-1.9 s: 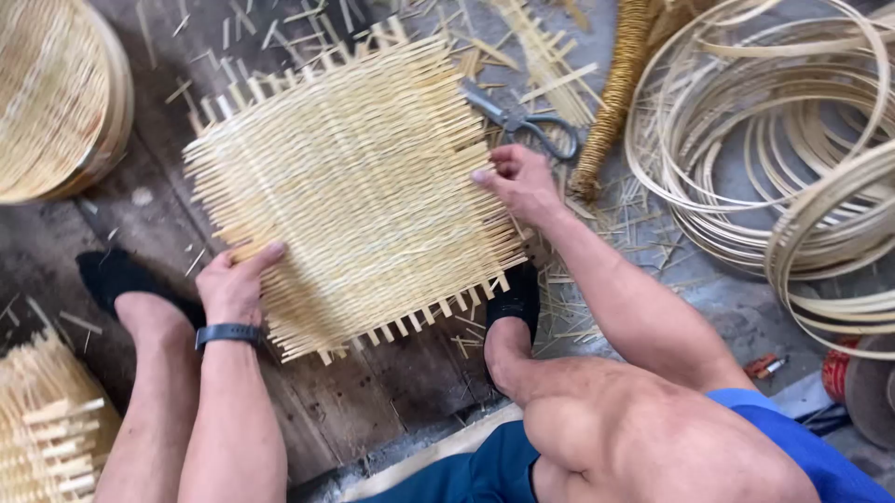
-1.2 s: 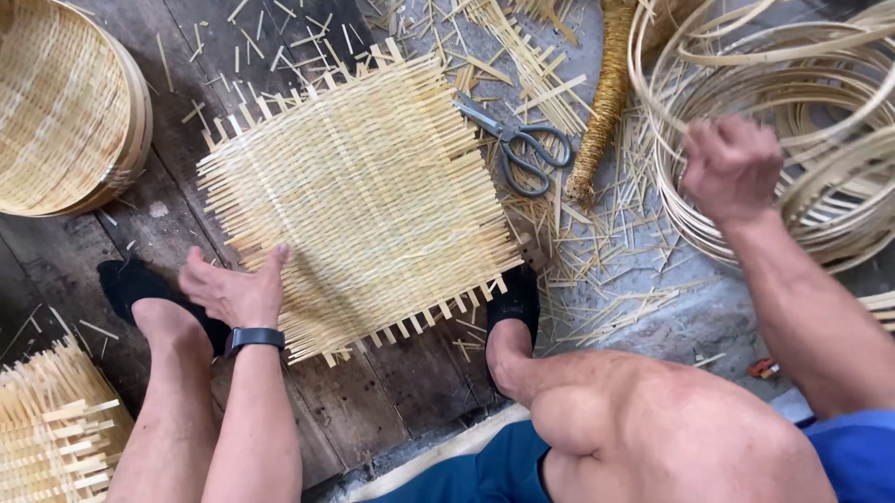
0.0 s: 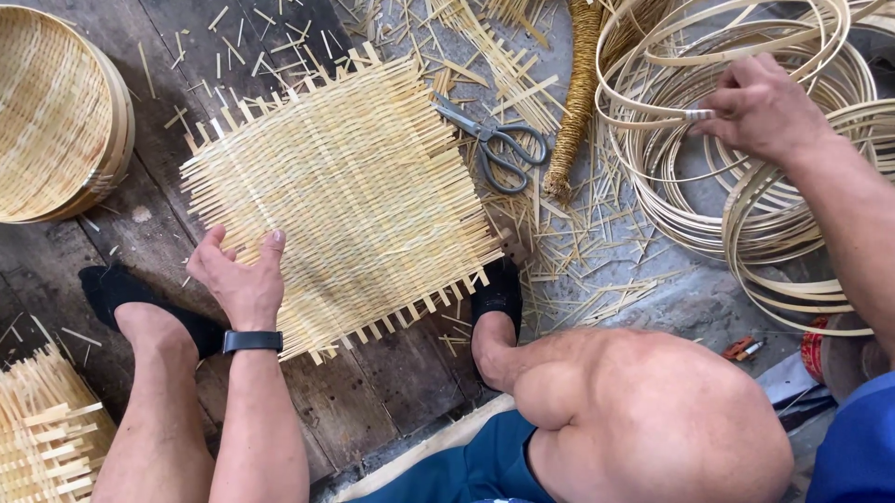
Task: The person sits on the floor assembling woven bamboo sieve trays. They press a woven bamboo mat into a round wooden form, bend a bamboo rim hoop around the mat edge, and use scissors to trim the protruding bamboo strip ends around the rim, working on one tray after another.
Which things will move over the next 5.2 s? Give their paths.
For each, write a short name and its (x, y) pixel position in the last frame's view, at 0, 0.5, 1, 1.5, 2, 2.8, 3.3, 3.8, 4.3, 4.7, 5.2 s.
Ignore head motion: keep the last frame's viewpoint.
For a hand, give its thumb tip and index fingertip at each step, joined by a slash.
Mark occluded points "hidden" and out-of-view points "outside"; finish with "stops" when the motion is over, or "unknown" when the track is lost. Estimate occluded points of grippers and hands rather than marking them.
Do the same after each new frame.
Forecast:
bamboo rim hoop: (720, 42) (527, 51) (435, 314) (290, 165) (293, 167) (284, 162) (342, 190) (355, 190) (350, 186) (360, 193) (349, 192)
left hand: (277, 234)/(215, 227) (375, 176)/(322, 123) (190, 114)/(325, 222) (121, 245)/(191, 234) (98, 233)/(158, 220) (163, 254)/(193, 236) (250, 232)/(232, 224) (281, 240)/(266, 230) (283, 240)/(273, 232) (284, 232)/(277, 237) (280, 241)/(272, 244)
right hand: (701, 116)/(706, 112) (590, 74)/(574, 46) (325, 245)/(308, 211) outside/(416, 4) (455, 52)/(420, 28) (458, 92)/(418, 107) (434, 141)/(428, 112) (432, 132)/(434, 127) (428, 126)/(434, 122) (435, 132)/(442, 127) (433, 141)/(441, 134)

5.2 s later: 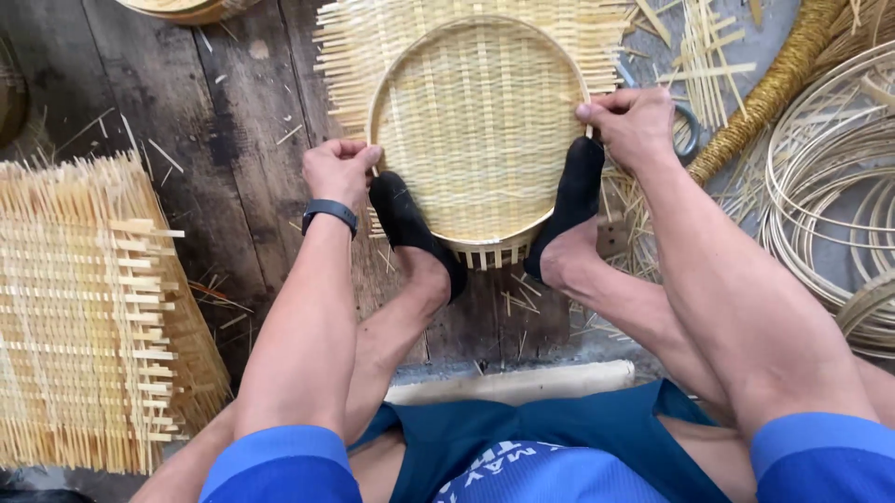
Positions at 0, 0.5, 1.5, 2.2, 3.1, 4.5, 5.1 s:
woven bamboo mat shaped into a tray: (480, 123) (509, 106) (516, 90) (498, 121) (494, 138) (487, 144) (485, 148)
bamboo rim hoop: (480, 129) (512, 114) (516, 90) (499, 123) (493, 139) stops
left hand: (375, 148)/(365, 148) (467, 8)/(453, 21) (458, 2)/(444, 25) outside/(465, 27) outside/(456, 30) (385, 88)/(380, 94) (376, 99)/(386, 132)
right hand: (583, 109)/(593, 103) (481, 201)/(467, 153) (449, 209)/(445, 168) (522, 10)/(521, 12) (572, 38)/(571, 72) (395, 76)/(406, 75) (381, 90)/(413, 84)

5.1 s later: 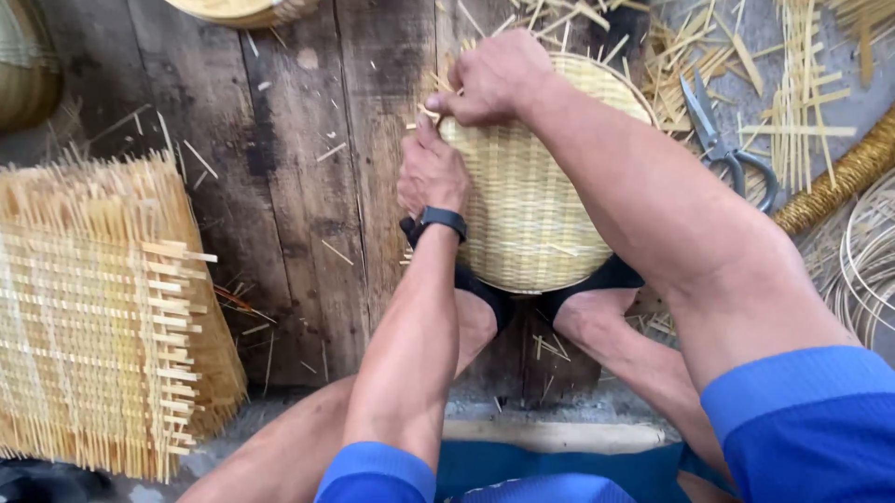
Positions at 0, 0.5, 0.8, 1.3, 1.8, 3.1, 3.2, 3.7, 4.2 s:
woven bamboo mat shaped into a tray: (538, 182) (546, 192) (548, 187) (534, 169) (536, 163) (544, 170) (545, 153) (527, 169) (518, 163)
bamboo rim hoop: (543, 173) (546, 192) (548, 187) (534, 169) (536, 163) hidden hidden hidden (518, 163)
grey metal scissors: (722, 151) (722, 151) (722, 151) (722, 151) (722, 151) (722, 151) (722, 151) (692, 175) (644, 176)
left hand: (424, 118)/(429, 146) (406, 120)/(423, 135) (378, 139)/(394, 162) (408, 138)/(425, 139) (380, 133)/(415, 142) (527, 180)/(511, 114) (524, 178)/(512, 113) (577, 202)/(553, 128) (559, 200)/(561, 129)
right hand: (430, 110)/(465, 99) (594, 140)/(607, 98) (869, 291)/outside (642, 169)/(651, 167) (727, 133)/(680, 133) (567, 186)/(598, 111) (571, 173)/(599, 108) (684, 213)/(701, 194) (639, 205)/(672, 189)

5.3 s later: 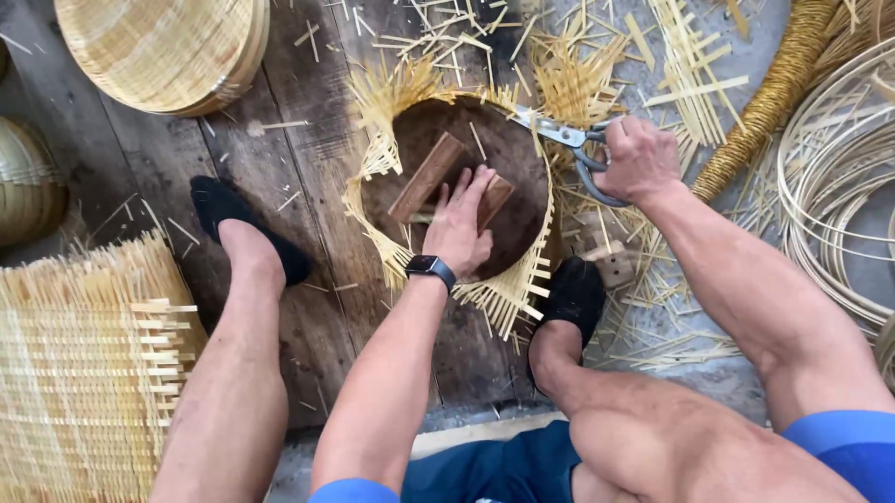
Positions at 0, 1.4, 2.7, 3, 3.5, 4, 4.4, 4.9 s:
grey metal scissors: (573, 140) (572, 128) (552, 126) (528, 115) (531, 121) (539, 133) (533, 135) (528, 137)
long woven bamboo offcut: hidden hidden (603, 116) (583, 81) (612, 68) (634, 73) (608, 75) (614, 65)
small clump of bamboo trimmings: hidden hidden hidden (539, 161) (546, 208) (541, 239) (508, 274) (494, 291)
left hand: (482, 236)/(491, 173) (464, 250)/(499, 218) (510, 213)/(438, 167) (512, 226)/(450, 167) (500, 242)/(468, 167) (480, 247)/(484, 179) (480, 249)/(491, 194) (473, 256)/(500, 213)
right hand: (592, 157)/(617, 141) (599, 140)/(617, 133) (603, 129)/(616, 132) (562, 118)/(580, 99) (558, 139)/(592, 113) (564, 148)/(603, 146) (558, 137)/(591, 128) (567, 142)/(593, 135)

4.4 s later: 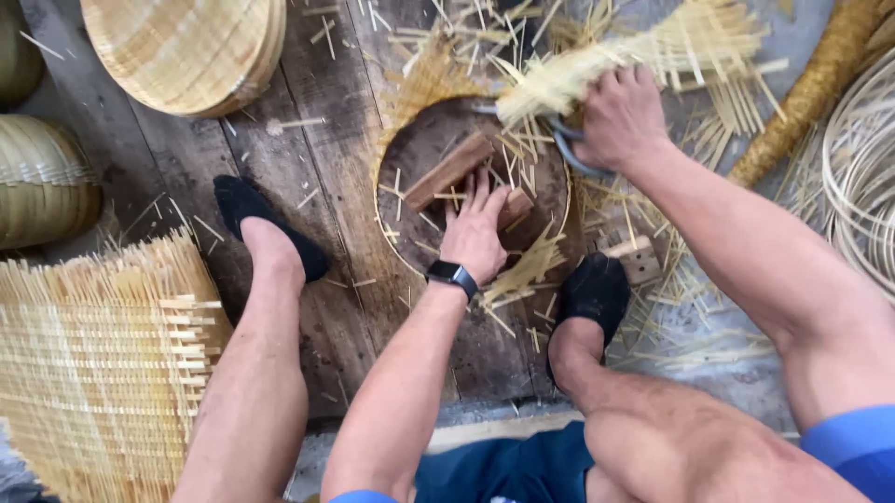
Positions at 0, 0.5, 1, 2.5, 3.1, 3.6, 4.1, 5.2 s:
woven bamboo mat shaped into a tray: (473, 189) (477, 193) (476, 188) (478, 194) (477, 202) (477, 202) (488, 201) (491, 196)
bamboo rim hoop: (473, 189) (477, 193) (476, 188) (478, 194) (477, 202) (477, 202) (488, 201) (491, 196)
round dark wooden form: (473, 190) (477, 193) (476, 189) (479, 197) (477, 203) (477, 203) (491, 202) (490, 196)
grey metal scissors: (552, 123) (548, 125) (545, 117) hidden (762, 36) (661, 108) stops
long woven bamboo offcut: (629, 59) (632, 50) (639, 48) hidden hidden (748, 32) stops
small clump of bamboo trimmings: (524, 268) (510, 286) (482, 289) (396, 246) (372, 236) hidden hidden hidden
left hand: (496, 243)/(507, 186) (489, 250)/(517, 206) (480, 246)/(512, 225) (535, 211)/(462, 171) (395, 249)/(379, 233) (470, 97)/(454, 106) (533, 109)/(518, 101) (409, 214)/(400, 220)

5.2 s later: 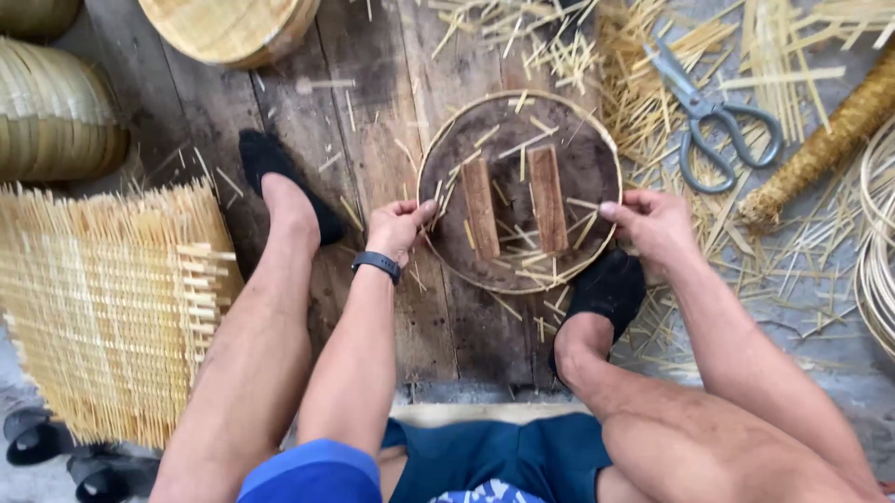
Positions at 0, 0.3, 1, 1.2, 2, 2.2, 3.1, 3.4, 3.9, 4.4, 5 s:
woven bamboo mat shaped into a tray: (519, 191) (519, 191) (513, 149) (514, 148) (485, 69) (543, 57) (422, 107) (451, 128) (499, 151) (495, 70) (240, 15)
bamboo rim hoop: (519, 191) (519, 191) (513, 149) (514, 148) (493, 73) (551, 63) (422, 107) (451, 128) (499, 151) (495, 70) (240, 15)
round dark wooden form: (519, 191) (517, 193) (518, 154) (519, 153) (509, 127) (548, 142) (594, 228) (540, 243) stops
left hand: (434, 201)/(424, 207) (433, 203)/(422, 208) (479, 242)/(470, 253) (512, 251)/(503, 258) (427, 182)/(400, 165) (485, 140)/(469, 89) (279, 52)/(296, 114) (310, 45)/(304, 113) (502, 119)/(465, 94) (452, 205)/(468, 182) (281, 79)/(288, 61)
right hand: (602, 207)/(605, 203) (603, 203)/(609, 195) (610, 182)/(617, 186) (607, 186)/(615, 192) (494, 147)/(514, 116) (511, 156)/(519, 126) (596, 239)/(586, 207) (565, 276)/(549, 246) (563, 275)/(561, 267) stops

